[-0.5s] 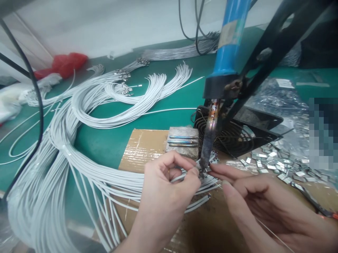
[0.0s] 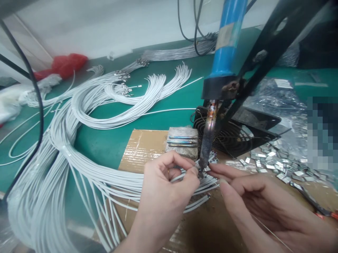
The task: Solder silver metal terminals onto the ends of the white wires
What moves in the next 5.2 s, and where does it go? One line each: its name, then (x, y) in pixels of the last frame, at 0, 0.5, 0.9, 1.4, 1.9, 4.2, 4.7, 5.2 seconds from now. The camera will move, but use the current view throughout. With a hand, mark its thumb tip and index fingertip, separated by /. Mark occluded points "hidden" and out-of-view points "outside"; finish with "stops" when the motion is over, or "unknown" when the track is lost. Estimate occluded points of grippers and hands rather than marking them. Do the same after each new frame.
thin solder wire: (272, 233) (270, 232) (269, 233) (269, 232) (269, 232) (312, 240) hidden hidden
white wire with metal terminal: (179, 178) (179, 178) (178, 178) (179, 179) (179, 179) (179, 187) (198, 218) (161, 194)
left hand: (202, 170)/(194, 176) (200, 170)/(193, 176) (201, 169)/(192, 174) (202, 172)/(193, 177) (204, 172)/(195, 177) (202, 181)/(192, 185) (214, 215)/(197, 226) (184, 197)/(171, 184)
right hand: (220, 182)/(226, 197) (219, 181)/(223, 197) (220, 181)/(224, 197) (218, 182)/(224, 196) (218, 183)/(223, 197) (254, 182)/(254, 181) unknown

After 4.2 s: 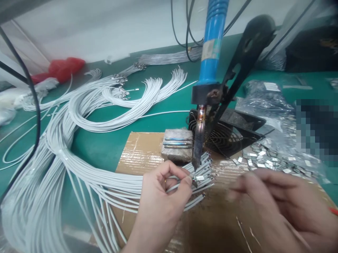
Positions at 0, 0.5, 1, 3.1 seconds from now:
yellow cleaning sponge: hidden hidden (290, 203) (271, 214)
thin solder wire: (296, 233) hidden hidden (261, 250)
white wire with metal terminal: (175, 187) (193, 216) (157, 194) (173, 217)
left hand: (196, 180)/(187, 185) (207, 213)/(192, 224) (178, 197)/(167, 185) (199, 205)/(194, 217)

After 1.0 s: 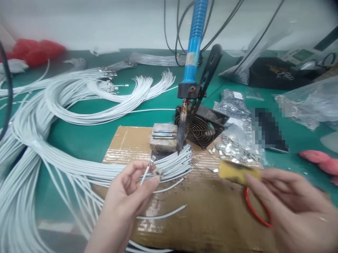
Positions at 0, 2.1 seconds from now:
yellow cleaning sponge: (239, 172) (227, 179)
white wire with metal terminal: (145, 174) (158, 192)
left hand: (163, 173)/(154, 167) (179, 180)/(175, 189)
right hand: (244, 177)/(258, 175) (186, 175)/(185, 192)

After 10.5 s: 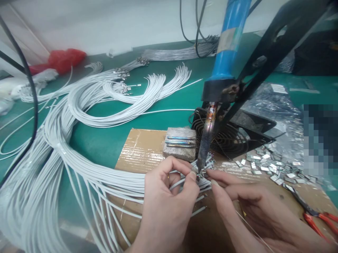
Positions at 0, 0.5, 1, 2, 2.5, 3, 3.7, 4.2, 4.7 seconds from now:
thin solder wire: hidden hidden (265, 247) outside outside outside outside outside outside
white wire with metal terminal: (178, 183) (178, 184) (177, 203) outside (207, 243) stops
single white wire: hidden hidden hidden hidden (191, 218) (193, 225) outside outside (176, 246)
left hand: (198, 175)/(193, 179) (199, 175)/(193, 180) (199, 188)/(193, 196) (206, 250)/outside (172, 220)/(180, 225) (171, 227)/(181, 239) (206, 247)/outside (210, 244)/outside (209, 242)/outside

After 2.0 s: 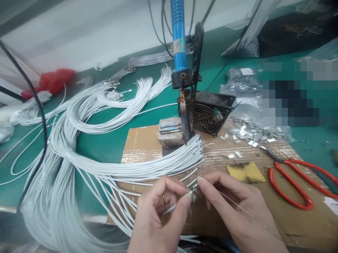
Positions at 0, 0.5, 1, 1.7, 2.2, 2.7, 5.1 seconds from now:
thin solder wire: (246, 212) (284, 185) (267, 190) (241, 194) (245, 209) (249, 212) (233, 204)
white wire with metal terminal: (171, 209) (192, 185) stops
single white wire: hidden (188, 185) (189, 188) (178, 206) (173, 206) (176, 200) (181, 189)
left hand: (196, 196)/(187, 204) (173, 190)/(180, 192) (173, 194)/(181, 199) (197, 196)/(198, 207) (197, 190)/(194, 207) (198, 190)/(194, 202) (188, 180)/(180, 202)
right hand: (196, 180)/(202, 199) (295, 162)/(247, 173) (248, 171)/(232, 180) (206, 182)/(210, 196) (197, 193)/(194, 197) (198, 190)/(194, 195) (192, 188)/(195, 208)

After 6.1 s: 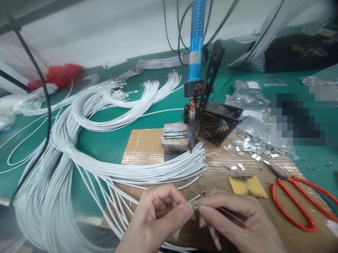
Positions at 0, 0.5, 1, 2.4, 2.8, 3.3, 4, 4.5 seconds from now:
thin solder wire: (235, 217) (233, 219) outside (263, 199) (247, 222) (243, 218) (319, 207) (309, 195)
single white wire: (185, 207) (178, 213) (182, 228) (176, 206) (177, 202) (180, 206) (169, 181) (175, 180)
left hand: (201, 202)/(184, 221) (204, 208)/(186, 222) (216, 242)/outside (197, 196)/(188, 214) (195, 192)/(191, 211) (198, 197)/(193, 214) (187, 174)/(183, 181) (192, 176)/(189, 182)
right hand: (195, 209)/(189, 217) (201, 209)/(196, 223) (205, 239)/outside (218, 179)/(223, 200) (196, 200)/(197, 206) (200, 196)/(202, 210) (243, 166)/(244, 169) (239, 165)/(242, 164)

